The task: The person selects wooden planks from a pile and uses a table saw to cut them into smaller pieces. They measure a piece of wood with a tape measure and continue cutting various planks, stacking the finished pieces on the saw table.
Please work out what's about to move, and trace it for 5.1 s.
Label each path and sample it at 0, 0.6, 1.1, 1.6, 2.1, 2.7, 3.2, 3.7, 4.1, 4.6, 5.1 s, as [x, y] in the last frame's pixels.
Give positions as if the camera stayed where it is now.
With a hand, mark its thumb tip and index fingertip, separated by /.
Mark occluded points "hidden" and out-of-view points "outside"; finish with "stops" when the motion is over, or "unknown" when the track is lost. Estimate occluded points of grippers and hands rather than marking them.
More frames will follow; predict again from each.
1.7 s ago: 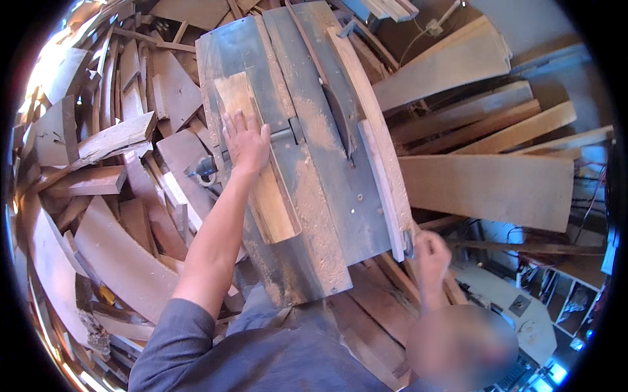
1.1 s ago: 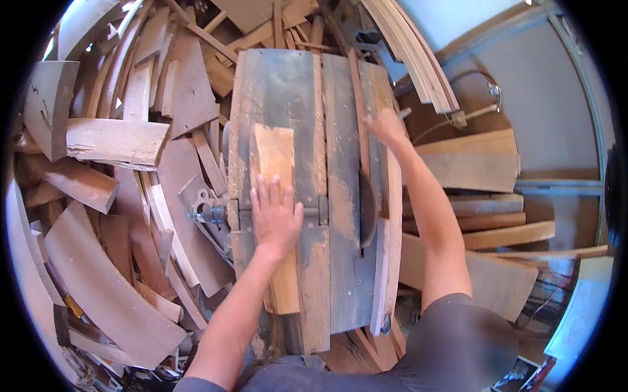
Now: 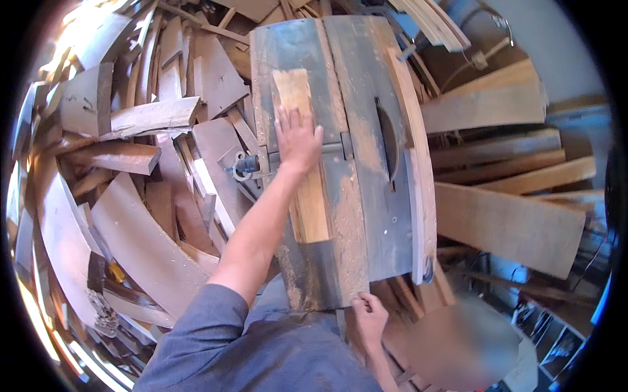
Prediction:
short thick wooden plank: [302, 157] [295, 115] [283, 87] [281, 96] [291, 240] [339, 299] [316, 273] [306, 242] [306, 223] [303, 174] [297, 133]
left hand: [315, 126]/[303, 111] [308, 76]/[298, 63] [300, 46]/[284, 32] [276, 68]/[280, 69] [258, 231]/[299, 207] [346, 308]/[331, 290] [330, 234]/[317, 217] [320, 195]/[306, 175] [318, 172]/[304, 153] [312, 116]/[299, 99] [304, 75]/[293, 60]
right hand: [354, 303]/[358, 298] [351, 335]/[353, 332] [338, 359]/[340, 358] [352, 345]/[352, 343] [332, 337]/[347, 323] [351, 353]/[352, 336] [329, 327]/[321, 329] [329, 303]/[321, 315] [327, 288]/[319, 301] [320, 243]/[310, 259] [316, 195]/[307, 216]

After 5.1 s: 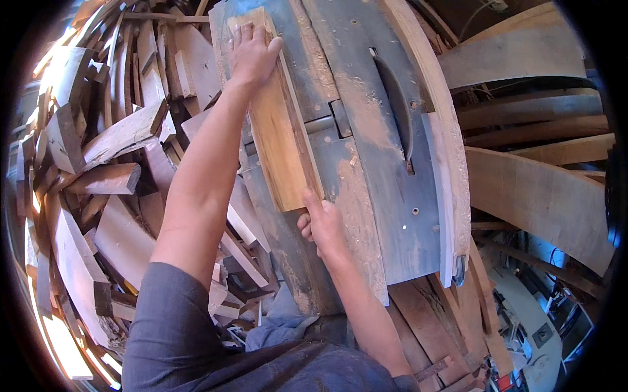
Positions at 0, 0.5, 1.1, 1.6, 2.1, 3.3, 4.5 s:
short thick wooden plank: [277, 113] [265, 81] [268, 53] [254, 203] [328, 344] [348, 316] [336, 306]
left hand: [278, 40]/[263, 27] [270, 13]/[258, 4] [276, 23]/[240, 17] [196, 184]/[243, 140] [291, 342]/[338, 317] [340, 311]/[343, 293] [318, 310]/[342, 289]
right hand: [308, 189]/[303, 214] [297, 140]/[290, 169] [314, 279]/[319, 295] [364, 348]/[366, 348] [380, 339]/[380, 337] [389, 343]/[389, 340] [358, 337]/[356, 331]

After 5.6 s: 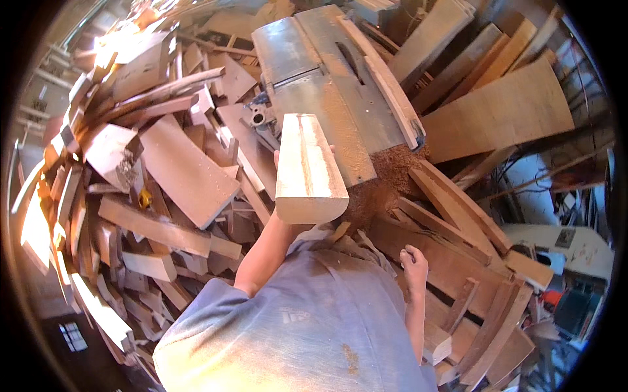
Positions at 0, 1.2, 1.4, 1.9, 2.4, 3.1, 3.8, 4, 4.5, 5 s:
short thick wooden plank: [308, 167] [284, 139] [288, 140] [315, 161] [345, 173] [325, 177] hidden hidden hidden hidden
left hand: [278, 150]/[317, 139] [272, 135]/[288, 116] [276, 135]/[291, 116] [288, 144]/[322, 133] [322, 156]/[350, 154] [342, 192]/[337, 184] [269, 344]/[268, 341] [279, 360]/[280, 359] [301, 365]/[304, 363] [338, 375]/[342, 372]
right hand: [403, 253]/[406, 248] [391, 223]/[395, 214] [389, 226]/[393, 218] [387, 229]/[390, 220] [375, 260]/[396, 214] [369, 224]/[366, 215] [341, 261]/[347, 262] [323, 284]/[328, 282] [306, 277]/[307, 273] [294, 292]/[295, 288]

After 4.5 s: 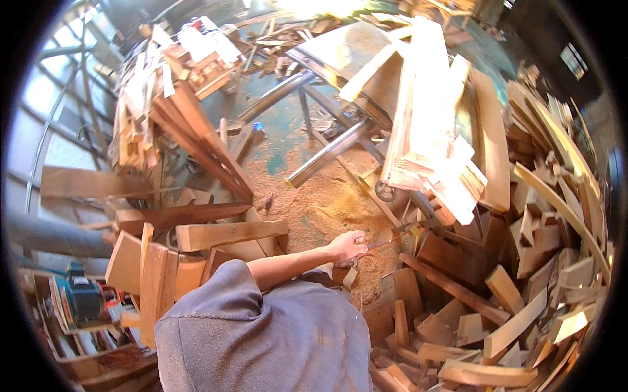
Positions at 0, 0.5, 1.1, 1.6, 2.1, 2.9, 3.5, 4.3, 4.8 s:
metal carpenter's square: hidden [167, 76] [167, 76] [166, 71] [149, 47] [517, 328] [352, 390] [522, 211] [487, 138]
left hand: [365, 250]/[361, 240] [317, 240]/[312, 234] [200, 115]/[204, 122] [169, 93]/[172, 93] [171, 71]/[177, 70] [446, 259]/[445, 252] [392, 308]/[399, 311] [492, 241]/[485, 230] [485, 157]/[471, 148]
right hand: [361, 326]/[360, 328] [373, 311]/[373, 312] [364, 270]/[365, 271] [365, 242]/[369, 241] [356, 252]/[362, 249] [442, 385]/[475, 361] [337, 391]/[337, 388] [415, 359]/[421, 358] [467, 388]/[469, 390]

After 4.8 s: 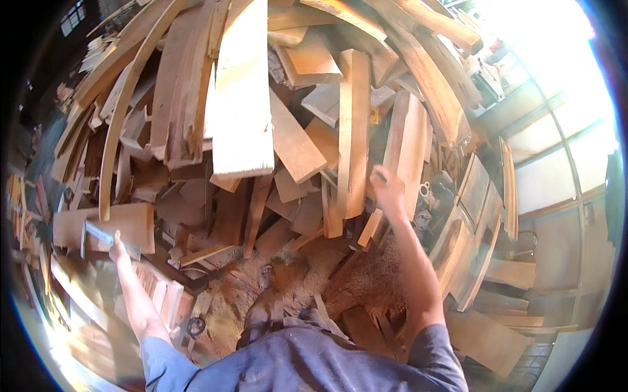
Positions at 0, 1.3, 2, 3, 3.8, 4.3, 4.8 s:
short thick wooden plank: [449, 257] [449, 257] [449, 257] [449, 257] [431, 262] [471, 270] [474, 267]
metal carpenter's square: [100, 234] [128, 240] stops
yellow tape measure: [375, 116] [373, 309] [402, 331] [413, 348] [428, 369] [455, 316] [466, 307]
left hand: [117, 228]/[118, 240] [366, 303]/[365, 304] [405, 320]/[400, 321] [422, 290]/[425, 284] [425, 297]/[416, 291] [493, 269]/[492, 277] [492, 265]/[493, 272]
right hand: [374, 177]/[376, 168] [368, 305]/[385, 301] [410, 327]/[401, 317] [404, 345]/[400, 335] [426, 358]/[422, 357] [491, 307]/[493, 299] [501, 296]/[501, 288]

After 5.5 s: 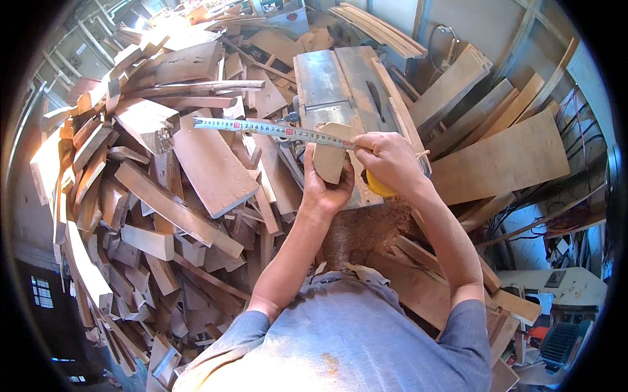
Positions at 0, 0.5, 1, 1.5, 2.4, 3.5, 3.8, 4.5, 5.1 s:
short thick wooden plank: [332, 151] [328, 151] [302, 190] [299, 197] [324, 208] [347, 191] [345, 190] [342, 172] [345, 173]
yellow tape measure: [379, 182] [376, 182] [408, 281] [389, 294] [377, 311] [405, 297] [400, 296] [382, 219] [386, 209]
left hand: [310, 143]/[330, 142] [307, 144]/[327, 143] [278, 215]/[305, 214] [277, 231]/[302, 228] [318, 256]/[318, 254] [364, 233]/[334, 219] [364, 229]/[336, 214] [338, 178]/[357, 182] [341, 182]/[359, 185]
right hand: [361, 150]/[354, 144] [358, 152]/[352, 145] [395, 262]/[384, 260] [380, 273]/[373, 273] [388, 292]/[372, 293] [416, 287]/[406, 282] [412, 287]/[402, 281] [371, 208]/[380, 204] [368, 207]/[379, 203]

